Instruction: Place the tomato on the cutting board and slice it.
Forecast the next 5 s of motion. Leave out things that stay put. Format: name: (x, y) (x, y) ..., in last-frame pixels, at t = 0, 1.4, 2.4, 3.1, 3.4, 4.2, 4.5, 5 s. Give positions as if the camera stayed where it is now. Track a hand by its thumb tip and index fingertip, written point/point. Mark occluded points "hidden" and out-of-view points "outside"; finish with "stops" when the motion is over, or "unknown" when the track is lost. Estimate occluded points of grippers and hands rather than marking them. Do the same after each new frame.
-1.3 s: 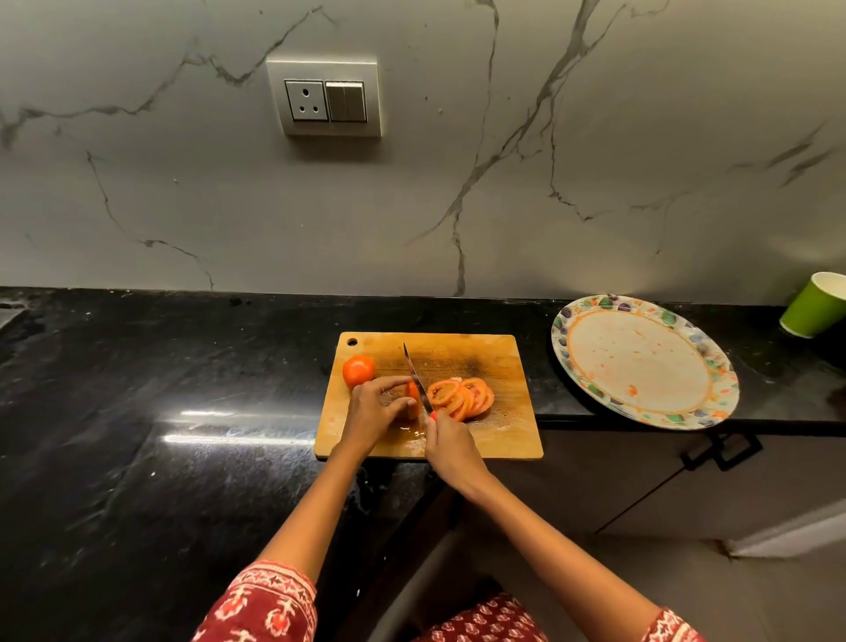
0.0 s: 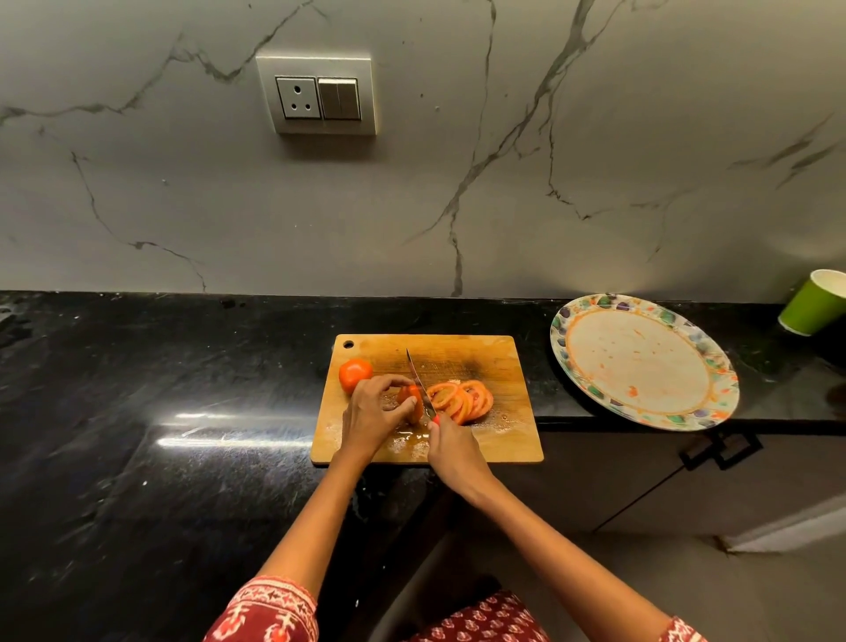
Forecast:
red-handled knife: (422, 387) (423, 391) (414, 382) (413, 387) (411, 388) (410, 389) (414, 396) (416, 412)
left hand: (416, 398)/(412, 385) (416, 402)/(413, 383) (415, 415)/(408, 387) (411, 418)/(407, 390) (413, 417)/(402, 384) (407, 405)/(407, 387) stops
right hand: (432, 418)/(431, 426) (431, 421)/(431, 424) (421, 410)/(422, 419) (419, 417)/(419, 427) (419, 419)/(421, 421) (420, 420)/(420, 425) (425, 424)/(427, 425) (428, 440)/(425, 437)

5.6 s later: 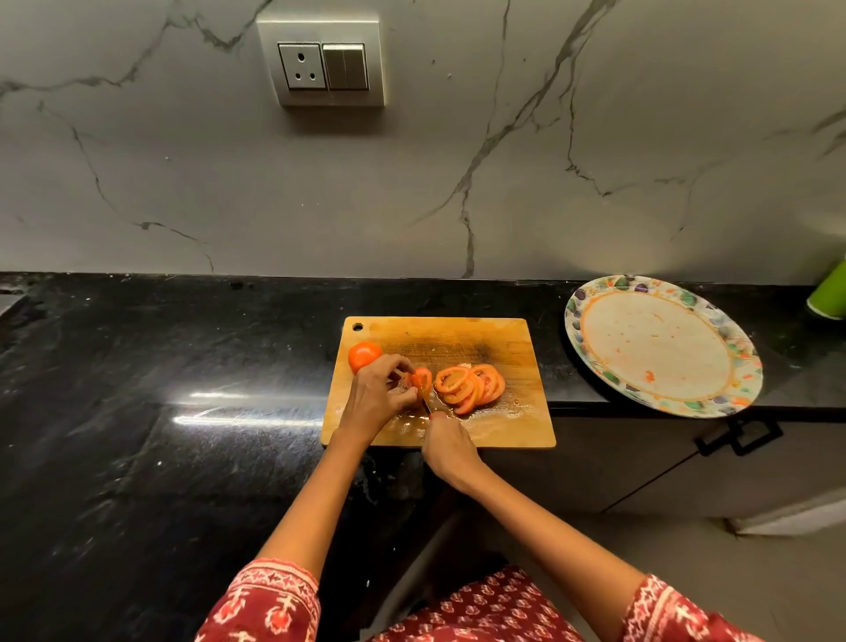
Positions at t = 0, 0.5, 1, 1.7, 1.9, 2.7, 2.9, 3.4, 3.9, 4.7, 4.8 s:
red-handled knife: (424, 396) (419, 399) (419, 397) (434, 400) (426, 403) (438, 420) (446, 394) (453, 357) (436, 380) (460, 358) (451, 357)
partly cut tomato: (415, 380) (406, 381) (405, 382) (399, 392) (399, 392) (401, 389) (406, 390) (420, 371) (428, 375) (425, 363) (425, 368)
left hand: (418, 387)/(415, 372) (409, 387)/(405, 372) (416, 397)/(407, 374) (402, 408)/(390, 378) (408, 409)/(393, 367) (413, 398)/(398, 364) (418, 399)/(400, 367) (428, 383)/(423, 352) (429, 388)/(418, 352) (434, 379)/(436, 348) (434, 384)/(432, 351)
right hand: (435, 435)/(430, 426) (439, 440)/(436, 429) (436, 436)/(434, 427) (453, 432)/(447, 425) (445, 430)/(444, 428) (464, 446)/(461, 440) (463, 424)/(462, 424) (457, 389)/(454, 408) (443, 409)/(439, 425) (462, 388)/(456, 407) (457, 391)/(452, 411)

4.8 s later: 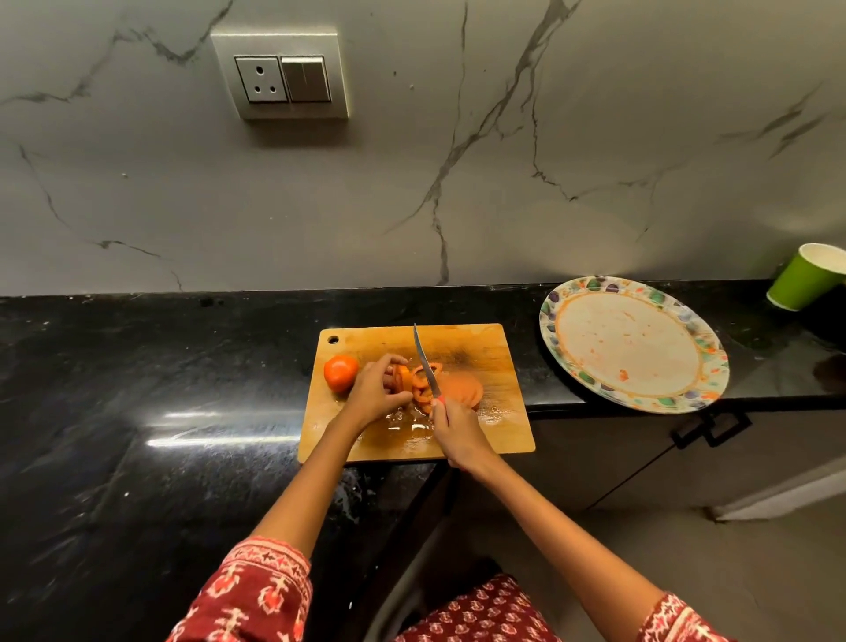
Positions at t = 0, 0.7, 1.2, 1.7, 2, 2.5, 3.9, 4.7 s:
red-handled knife: (427, 367) (418, 384) (417, 383) (416, 383) (416, 377) (410, 384) (418, 402) (406, 391)
partly cut tomato: (402, 379) (405, 388) (405, 389) (407, 392) (407, 390) (398, 392) (399, 401) (396, 401)
left hand: (412, 395)/(409, 362) (419, 409)/(401, 367) (416, 410)/(398, 367) (417, 413)/(399, 370) (414, 412)/(400, 370) (415, 413)/(393, 367) (408, 423)/(397, 383) (407, 431)/(389, 382)
right hand: (434, 401)/(430, 422) (427, 413)/(423, 423) (429, 414)/(429, 423) (427, 415)/(426, 426) (429, 406)/(430, 421) (422, 413)/(420, 429) (429, 432)/(429, 450) (415, 419)/(415, 440)

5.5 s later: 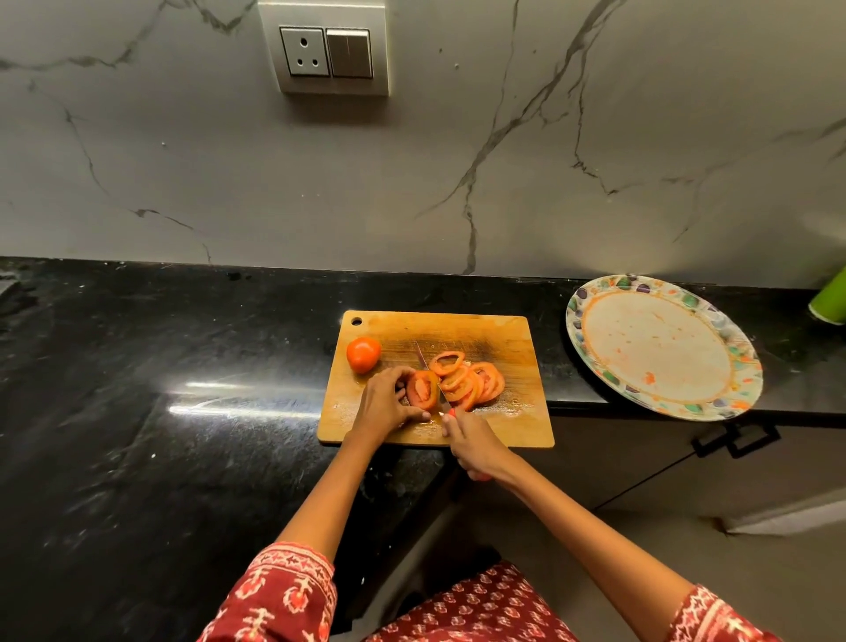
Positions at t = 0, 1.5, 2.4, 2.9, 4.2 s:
red-handled knife: (436, 390) (432, 398) (409, 392) (414, 395) (422, 409)
left hand: (430, 418)/(415, 375) (430, 418)/(417, 378) (398, 372)/(395, 387) (402, 379)/(400, 388) (411, 424)/(395, 387)
right hand: (444, 411)/(444, 432) (436, 410)/(439, 432) (420, 418)/(423, 424) (428, 427)/(429, 432) (425, 421)/(424, 442)

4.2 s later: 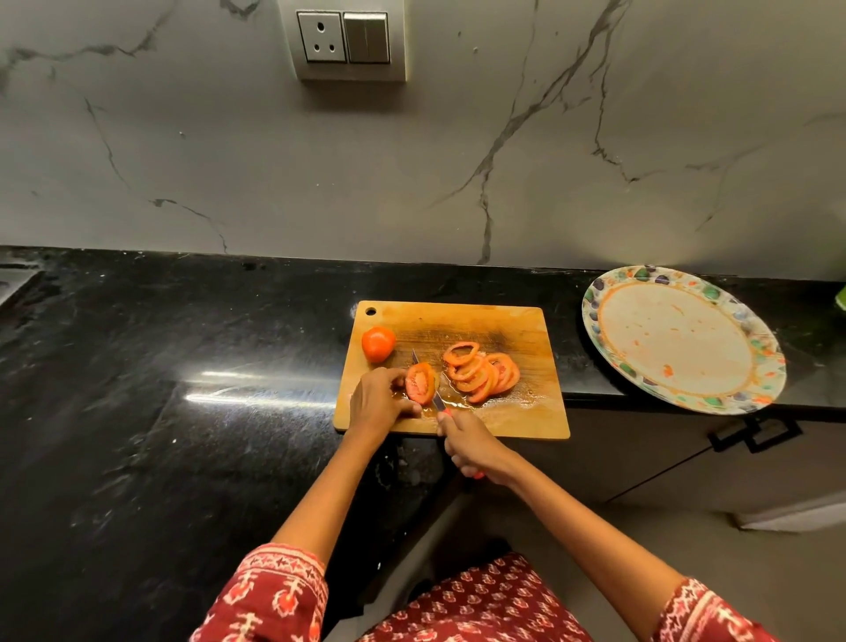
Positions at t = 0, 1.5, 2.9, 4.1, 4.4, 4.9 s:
red-handled knife: (438, 398) (428, 396) (425, 407) (420, 399) (416, 400) (412, 400)
left hand: (426, 414)/(410, 377) (412, 398)/(404, 392) (403, 396)/(402, 394) (401, 388)/(402, 382) (398, 388)/(399, 385) (406, 390)/(405, 378)
right hand: (441, 410)/(439, 431) (429, 407)/(424, 425) (421, 416)/(419, 438) (419, 404)/(416, 424) (417, 404)/(414, 424) (414, 416)/(412, 427)

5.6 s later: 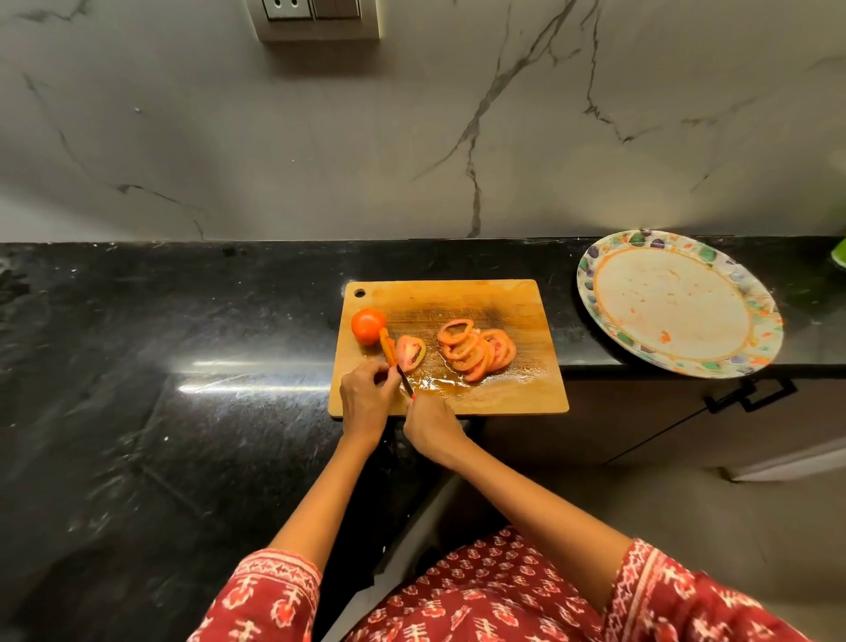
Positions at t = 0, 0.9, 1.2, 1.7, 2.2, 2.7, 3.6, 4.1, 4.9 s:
red-handled knife: (404, 383) (511, 322) (507, 322) (513, 311) (516, 275) (502, 261) (465, 297) (453, 323) (445, 345)
partly cut tomato: (402, 351) (416, 341) (433, 336) (461, 319) hidden hidden hidden hidden hidden
pile of tomato slices: (476, 349) (476, 349) (476, 347) (485, 331) (498, 298) (491, 298) (495, 304) stops
whole tomato: (369, 326) (369, 326) (369, 326) (369, 326) (369, 326) (389, 330) (428, 340) (414, 352) (413, 345)
left hand: (395, 370)/(398, 375) (428, 369)/(413, 336) (444, 363)/(432, 328) (469, 354)/(460, 321) (485, 324)/(480, 297) (402, 306)/(406, 300) (451, 360)/(433, 328) (432, 368)/(416, 345) (424, 357)/(410, 326)
right hand: (410, 409)/(413, 408) (481, 365)/(510, 353) (471, 369)/(503, 351) (487, 363)/(510, 341) (497, 324)/(515, 309) (488, 310)/(499, 292) (456, 344)/(465, 324) (464, 349)/(459, 366) (459, 378)/(458, 375)

